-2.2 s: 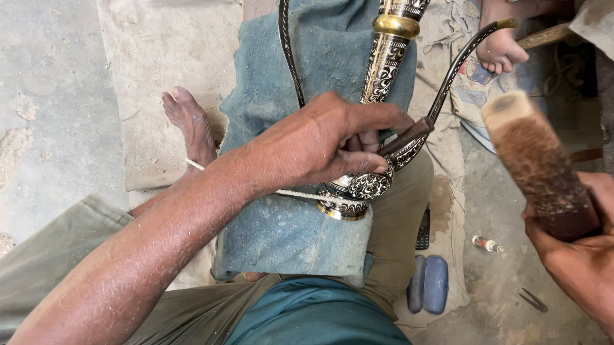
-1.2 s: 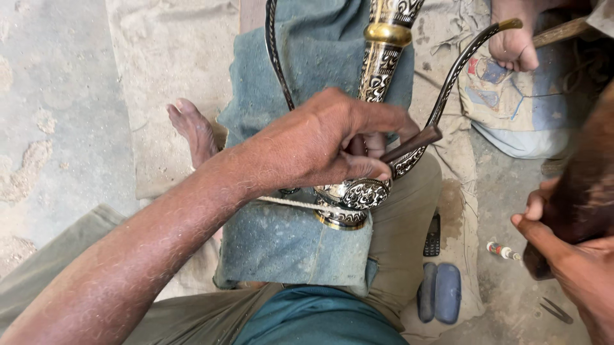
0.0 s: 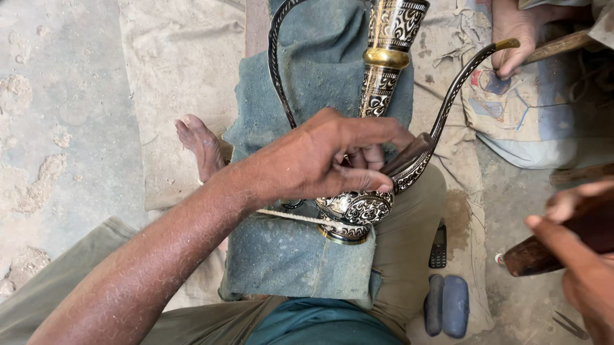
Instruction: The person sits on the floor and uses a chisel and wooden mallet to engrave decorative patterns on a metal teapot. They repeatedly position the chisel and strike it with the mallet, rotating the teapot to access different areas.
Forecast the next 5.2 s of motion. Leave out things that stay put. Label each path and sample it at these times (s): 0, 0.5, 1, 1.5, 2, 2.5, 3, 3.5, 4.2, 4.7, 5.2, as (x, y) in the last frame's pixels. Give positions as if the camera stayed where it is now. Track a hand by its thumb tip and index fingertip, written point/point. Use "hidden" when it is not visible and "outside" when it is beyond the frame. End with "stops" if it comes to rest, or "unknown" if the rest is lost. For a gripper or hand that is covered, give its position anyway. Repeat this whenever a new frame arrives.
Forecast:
metal chisel: (405, 158) (406, 167) (406, 164) (402, 162) (401, 162) (402, 159) (402, 155) (395, 156) (387, 136) (397, 138) (399, 141)
wooden mallet stick: (571, 235) (531, 179) (576, 218) (574, 155) (510, 176) (523, 171) (567, 146) (508, 176) (552, 145) (501, 92) (494, 122)
left hand: (392, 189)/(417, 145) (386, 195)/(420, 150) (388, 194)/(419, 150) (390, 191)/(416, 148) (388, 190)/(417, 141) (386, 190)/(414, 142) (385, 187)/(411, 143) (385, 183)/(410, 139) (388, 162)/(382, 120) (399, 162)/(401, 111) (399, 166)/(402, 122)
right hand: (526, 217)/(555, 197) (522, 219)/(529, 188) (535, 225)/(547, 242) (529, 221)/(542, 196) (521, 221)/(523, 198) (523, 220)/(541, 232) (516, 220)/(517, 199) (527, 226)/(539, 209) (488, 189)/(507, 161) (488, 156)/(494, 136) (479, 174)/(483, 148)

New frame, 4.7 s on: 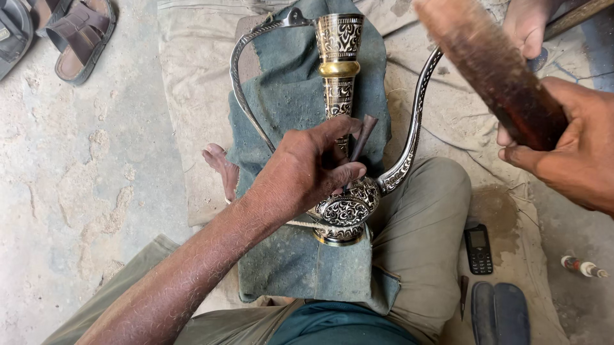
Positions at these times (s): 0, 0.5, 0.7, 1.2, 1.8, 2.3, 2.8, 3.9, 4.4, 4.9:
metal chisel: (359, 148) (362, 151) (363, 151) (369, 151) (374, 159) (381, 162) (373, 154) (365, 153) (369, 152) (373, 149)
wooden mallet stick: (499, 77) (506, 110) (509, 107) (478, 152) (532, 129) (493, 170) (524, 134) (477, 109) (515, 115) (472, 148)
left hand: (362, 170)/(361, 123) (362, 174)/(366, 132) (366, 177)/(372, 132) (368, 181)/(377, 137) (369, 186)/(382, 136) (370, 189)/(383, 132) (371, 178)/(382, 134) (371, 174)/(369, 144) (370, 173)/(375, 141) (369, 176)/(380, 138)
right hand: (501, 148)/(502, 125) (501, 170)/(498, 141) (496, 174)/(503, 154) (512, 197)/(492, 167) (508, 195)/(514, 171) (520, 216)/(501, 189) (505, 193)/(515, 161) (505, 173)/(502, 152) (499, 171)/(504, 150) (514, 197)/(500, 180)

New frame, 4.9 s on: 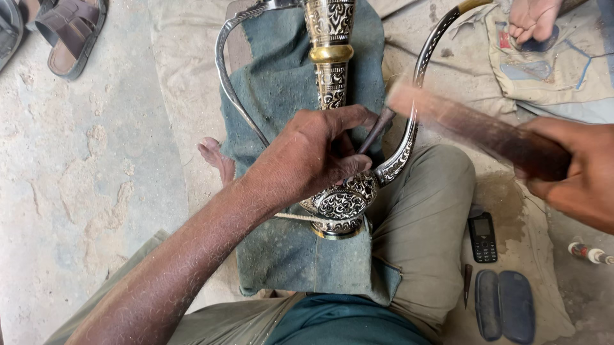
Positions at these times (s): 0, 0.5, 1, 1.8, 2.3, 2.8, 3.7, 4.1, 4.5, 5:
engraved metal teapot: (332, 102) (332, 102) (332, 102) (332, 102) (332, 102) (332, 102) (353, 124) (360, 180) (368, 207) (357, 160)
metal chisel: (370, 138) (370, 142) (366, 142) (390, 161) (261, 175) (281, 191) (285, 231) (321, 285) (344, 309) (373, 338)
wooden mallet stick: (483, 132) (490, 121) (541, 104) (494, 181) (406, 281) hidden hidden hidden hidden hidden
left hand: (367, 167)/(377, 126) (367, 167)/(381, 124) (371, 166)/(376, 132) (374, 175)/(398, 147) (258, 175)/(253, 166) (277, 200)/(288, 182) (287, 240)/(282, 217) (315, 309)/(307, 276) (353, 316)/(356, 283) (364, 319)/(373, 298)
right hand: (529, 183)/(514, 165) (518, 185)/(514, 161) (521, 166)/(532, 137) (488, 224)/(491, 201) (400, 260)/(401, 240) (425, 176)/(430, 153) (395, 177)/(391, 158) (374, 186)/(381, 159) (350, 229)/(344, 199) (353, 198)/(332, 183)

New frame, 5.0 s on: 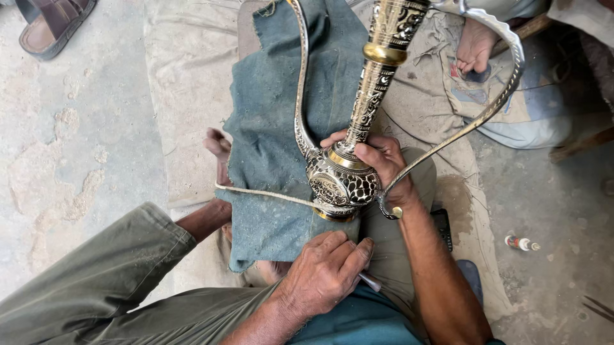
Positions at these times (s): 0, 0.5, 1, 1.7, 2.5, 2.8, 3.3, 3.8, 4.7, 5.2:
engraved metal teapot: (367, 107) (343, 78) stops
metal chisel: (367, 280) (365, 279) (381, 277) (364, 123) (387, 122) (387, 125) (387, 125) (352, 121) (352, 123) (348, 138)
wooden mallet stick: hidden (363, 247) (363, 247) (347, 231) (470, 152) (489, 130) (456, 158) (438, 190) (446, 110) (413, 148)
left hand: (358, 266)/(369, 241) (359, 293)/(366, 270) (369, 287)/(381, 280) (366, 148)/(361, 132) (379, 143)/(394, 112) (380, 143)/(392, 117) (380, 141)/(381, 124) (362, 142)/(356, 133) (362, 143)/(347, 132) (360, 148)/(354, 127)
right hand: (358, 148)/(336, 142) (460, 204)/(455, 196) (425, 223)/(421, 207) (332, 198)/(333, 170) (450, 207)/(466, 158) (463, 182)/(479, 128) (473, 188)/(461, 146) (393, 225)/(400, 221) (465, 182)/(466, 155) (470, 189)/(459, 168)

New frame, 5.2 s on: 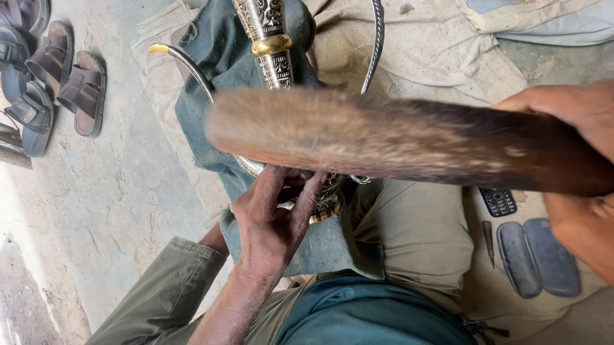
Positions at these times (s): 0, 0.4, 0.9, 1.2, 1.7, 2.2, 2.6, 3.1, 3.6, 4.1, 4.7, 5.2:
metal chisel: (303, 174) (299, 170) (348, 274) (252, 153) (306, 120) (313, 118) (310, 117) (306, 116) (306, 115) (304, 117) (309, 117) (291, 124)
wooden mallet stick: (408, 139) (429, 151) (501, 172) (476, 106) (517, 51) (460, 83) (513, 17) (522, 4) (456, 67) (453, 43) (481, 65) outside
left hand: (322, 178)/(305, 160) (317, 175)/(300, 164) (355, 296)/(352, 278) (273, 174)/(269, 155) (309, 150)/(305, 103) (312, 154)/(311, 117) (311, 152)/(307, 119) (309, 150)/(306, 111) (309, 148)/(304, 106) (307, 147)/(305, 108) (310, 148)/(307, 102) (299, 146)/(286, 121)
right hand: (504, 174)/(482, 146) (544, 151)/(507, 100) (427, 210)/(439, 203) (451, 184)/(465, 163) (458, 150)/(466, 112) (510, 124)/(490, 95) (509, 111)/(497, 82) (498, 92)/(492, 51) (514, 96)/(498, 66) (509, 104)/(490, 75) (545, 106)/(538, 80) (564, 70)/(562, 35)

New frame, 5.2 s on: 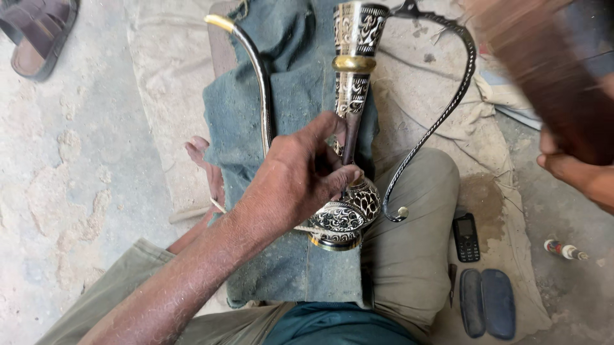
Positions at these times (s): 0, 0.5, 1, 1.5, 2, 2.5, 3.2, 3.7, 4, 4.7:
metal chisel: (349, 148) (352, 147) (358, 147) (365, 149) (368, 153) (372, 154) (380, 158) (379, 161) (380, 173) (390, 197)
wooden mallet stick: (549, 81) (480, 73) (503, 87) (487, 137) (512, 130) (559, 122) (602, 155) (526, 156) (596, 197) (540, 251)
left hand: (355, 173)/(341, 142) (357, 175)/(357, 126) (361, 178)/(362, 127) (360, 182)/(365, 135) (365, 183)/(373, 134) (369, 185)/(378, 141) (374, 184)/(385, 141) (372, 191)/(388, 151) (365, 203)/(394, 158) (357, 218)/(402, 184)
right hand: (546, 159)/(555, 134) (518, 144)/(506, 115) (528, 168)/(515, 144) (525, 180)/(525, 155) (531, 192)/(532, 161) (532, 201)/(540, 171) (545, 196)/(566, 166) (530, 226)/(540, 197) (532, 254)/(567, 201) (528, 315)/(543, 276)

